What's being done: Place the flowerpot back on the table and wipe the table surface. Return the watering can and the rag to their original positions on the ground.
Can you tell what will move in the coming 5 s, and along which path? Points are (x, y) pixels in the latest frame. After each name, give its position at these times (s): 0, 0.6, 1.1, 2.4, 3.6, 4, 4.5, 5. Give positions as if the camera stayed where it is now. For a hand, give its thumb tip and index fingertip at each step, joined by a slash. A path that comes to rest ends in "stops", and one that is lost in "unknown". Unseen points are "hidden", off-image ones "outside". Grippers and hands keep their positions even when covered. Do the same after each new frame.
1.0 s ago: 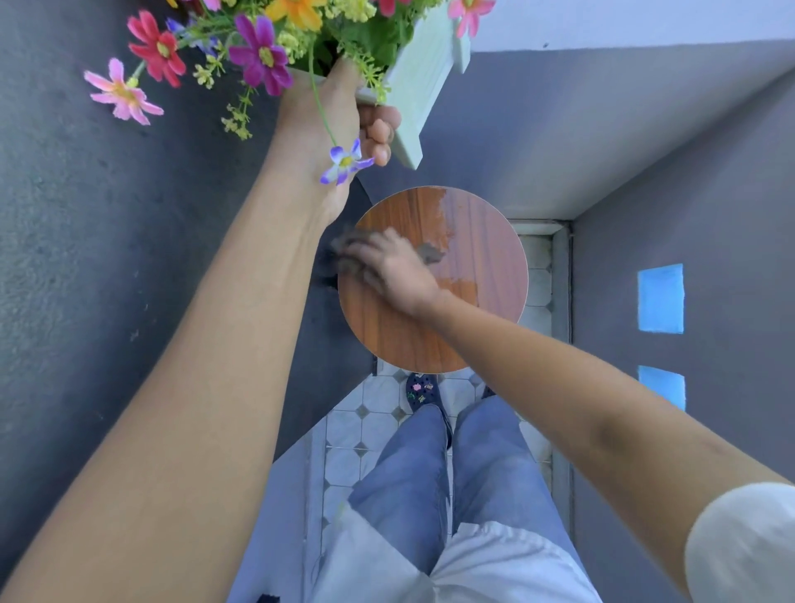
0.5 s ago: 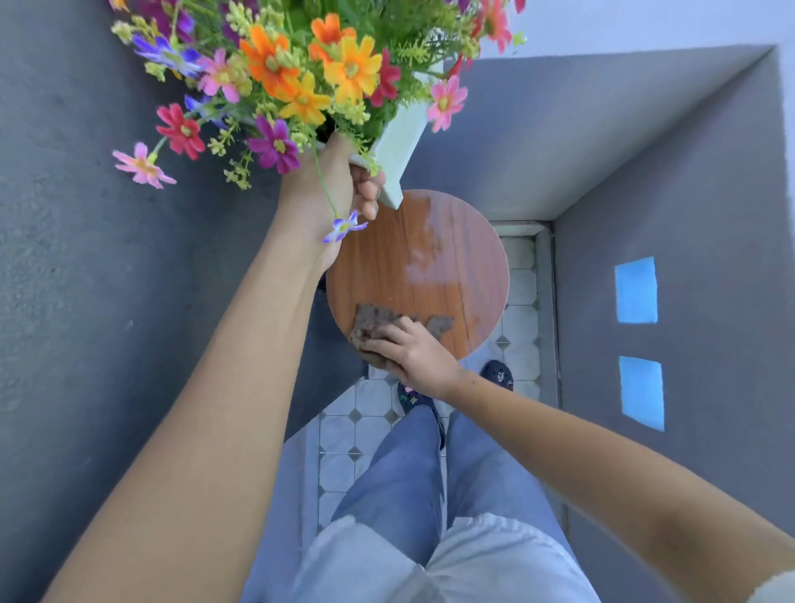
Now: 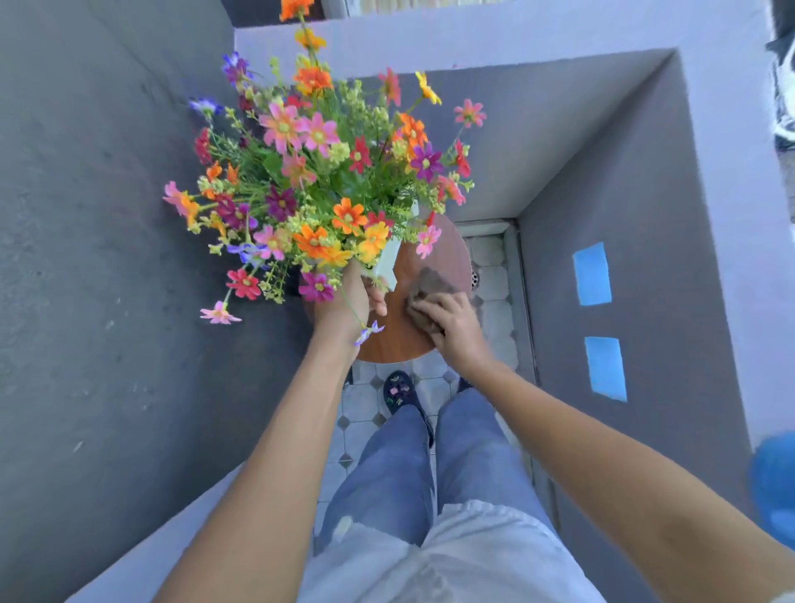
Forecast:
white planter with colorful flowers: (335, 199) (361, 238) (361, 236) (353, 230) (353, 230) hidden hidden hidden
brown rag: (430, 296) (473, 317) (542, 350) outside (584, 354) (527, 322) (518, 310) (493, 301)
blue watering can: (778, 479) (778, 479) (778, 479) outside (505, 312) (481, 305) (483, 299) (486, 306)
left hand: (353, 271)/(373, 279) (411, 327)/(426, 324) (458, 326)/(464, 330) outside (524, 311)/(525, 329) (486, 302)/(488, 314) (487, 299)/(485, 311) (485, 297)/(476, 291)
right hand: (431, 323)/(418, 305) (469, 316)/(474, 296) (539, 351)/(542, 325) outside (579, 358)/(590, 341) (529, 325)/(535, 316) (525, 318)/(527, 308) (511, 307)/(512, 295)

